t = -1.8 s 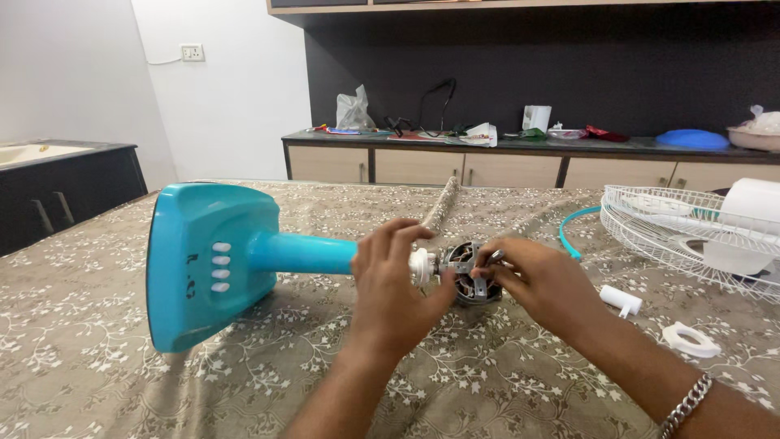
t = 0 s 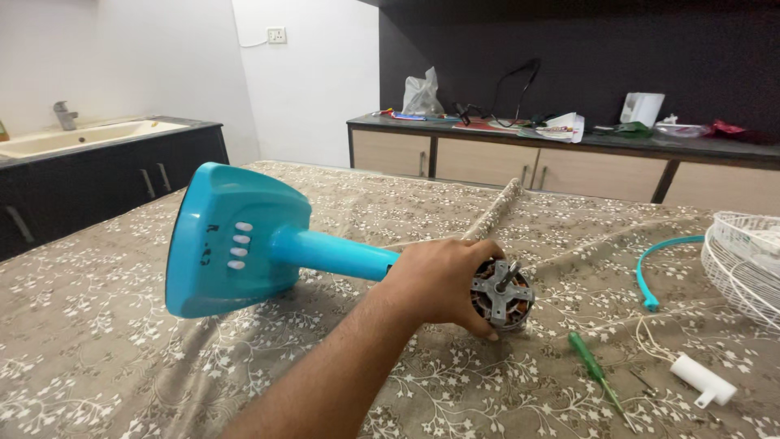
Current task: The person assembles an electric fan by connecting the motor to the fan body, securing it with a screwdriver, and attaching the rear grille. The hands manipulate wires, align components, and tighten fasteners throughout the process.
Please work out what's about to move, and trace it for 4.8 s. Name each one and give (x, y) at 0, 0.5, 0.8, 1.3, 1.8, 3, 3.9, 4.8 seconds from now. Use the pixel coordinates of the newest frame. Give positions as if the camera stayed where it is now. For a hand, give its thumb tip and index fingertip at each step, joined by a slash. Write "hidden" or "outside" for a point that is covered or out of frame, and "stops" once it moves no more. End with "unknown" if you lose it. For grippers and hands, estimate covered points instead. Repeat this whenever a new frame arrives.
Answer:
turquoise fan body with motor: (295, 246) (296, 244) (288, 249) (263, 266) (258, 276) (285, 268) (180, 248) (271, 264)
round white slotted motor cover: hidden hidden hidden (594, 187) (470, 274) (468, 285) (470, 280) (472, 279)
left hand: (487, 346)/(489, 260) (489, 342)/(496, 255) (483, 343)/(486, 257) (464, 335)/(453, 259) (465, 328)/(451, 275) (460, 76)/(472, 38) (519, 166)/(531, 5) (471, 335)/(468, 247)

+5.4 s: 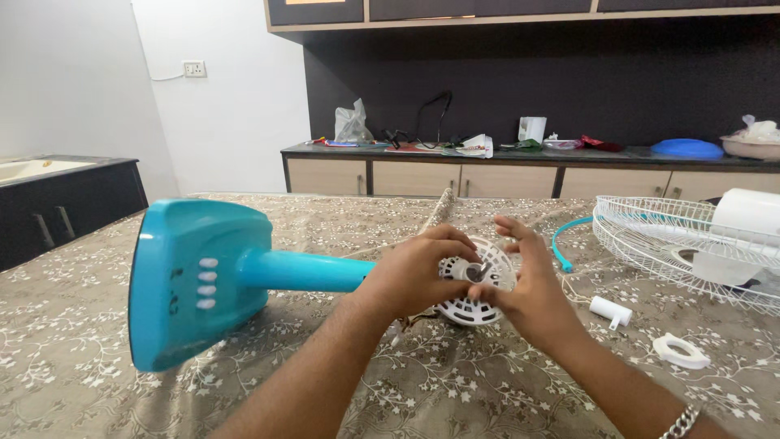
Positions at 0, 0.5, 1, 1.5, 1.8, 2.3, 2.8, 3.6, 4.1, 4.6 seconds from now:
turquoise fan body with motor: (263, 270) (258, 278) (251, 275) (250, 280) (252, 280) (255, 276) stops
left hand: (474, 289)/(471, 262) (469, 290)/(462, 261) (474, 283)/(459, 255) (472, 301)/(461, 257) (471, 303)/(456, 244) (476, 305)/(459, 250) (474, 297)/(460, 253) (481, 280)/(469, 270) (476, 279)/(467, 265) (474, 273)/(465, 262)
right hand: (466, 296)/(496, 226) (462, 336)/(508, 248) (446, 323)/(450, 299) (457, 323)/(472, 279) (462, 318)/(476, 279) (472, 308)/(474, 287) (467, 313)/(478, 288) (464, 315)/(479, 290) (466, 313)/(478, 291) (462, 319)/(477, 266)

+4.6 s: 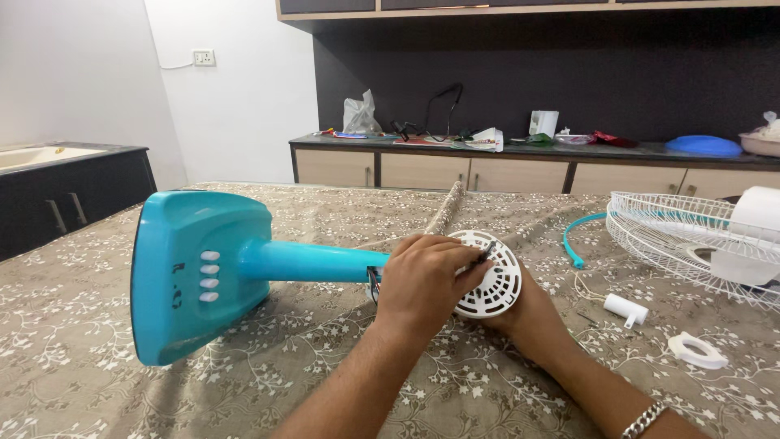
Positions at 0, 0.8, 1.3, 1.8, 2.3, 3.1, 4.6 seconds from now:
small dark screw: (585, 317) (585, 314) (586, 313) (556, 264) (498, 248) (495, 269) (497, 276)
right hand: (471, 312)/(488, 259) (589, 327)/(595, 325) (596, 323)/(606, 330) (557, 268)/(559, 276) (504, 246)/(499, 250) (501, 270)/(496, 271) (493, 285)/(512, 246)

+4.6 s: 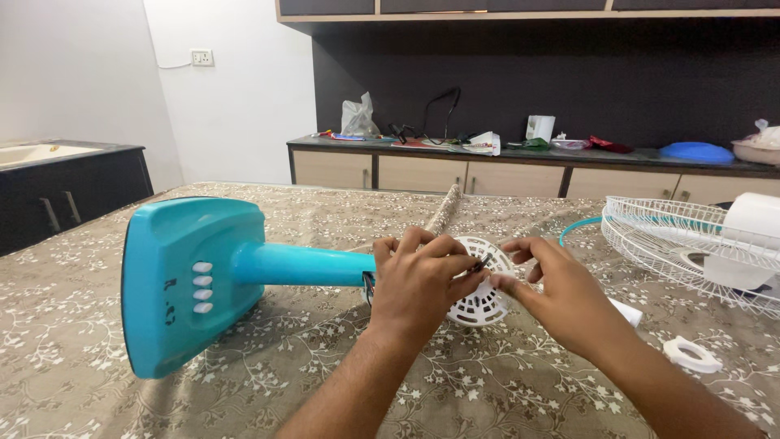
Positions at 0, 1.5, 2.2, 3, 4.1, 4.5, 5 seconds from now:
green screwdriver: (543, 316) (543, 316) (543, 316) (543, 316) (543, 316) (546, 318) (538, 286)
right hand: (486, 289)/(505, 251) (478, 317)/(500, 248) (490, 285)/(496, 275) (489, 283)/(496, 272) (522, 257)/(536, 264) (541, 303)/(552, 304) (539, 295)/(536, 294)

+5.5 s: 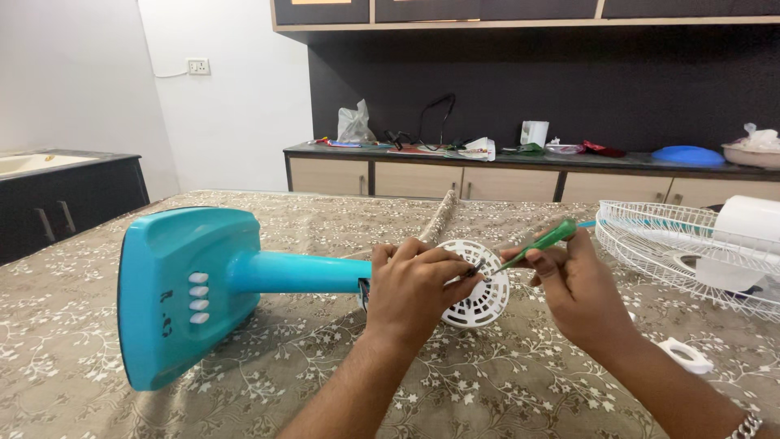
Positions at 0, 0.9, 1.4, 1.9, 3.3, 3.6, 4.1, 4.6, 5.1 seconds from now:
green screwdriver: (534, 248) (518, 263) (507, 262) (510, 261) (506, 260) (510, 259) stops
right hand: (535, 250)/(536, 248) (522, 271)/(530, 258) (518, 276)/(513, 232) (524, 272)/(514, 235) (516, 271)/(512, 239) (523, 268)/(520, 230) (520, 265)/(511, 237) (520, 265)/(514, 232) (519, 267)/(515, 226)

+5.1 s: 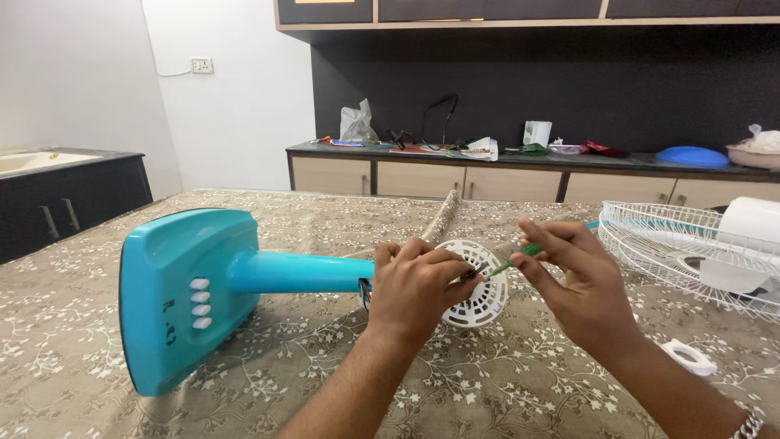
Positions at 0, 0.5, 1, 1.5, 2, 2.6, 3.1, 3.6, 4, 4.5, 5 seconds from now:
green screwdriver: (513, 260) (507, 260) (512, 259) (545, 243) (515, 299) (517, 306) (519, 314) (518, 320) stops
left hand: (478, 282)/(464, 276) (478, 281)/(464, 277) (476, 282)/(463, 276) (476, 281)/(462, 277) (476, 281)/(462, 276) (476, 282)/(460, 277) (483, 278)/(469, 270) (484, 295)/(466, 262) (487, 304)/(467, 268) (489, 311)/(468, 281) (486, 304)/(470, 284)
right hand: (520, 268)/(516, 227) (520, 267)/(512, 226) (529, 265)/(518, 221) (533, 255)/(526, 238) (467, 329)/(499, 256) (469, 340)/(506, 254) (473, 342)/(490, 287) (487, 337)/(490, 303) stops

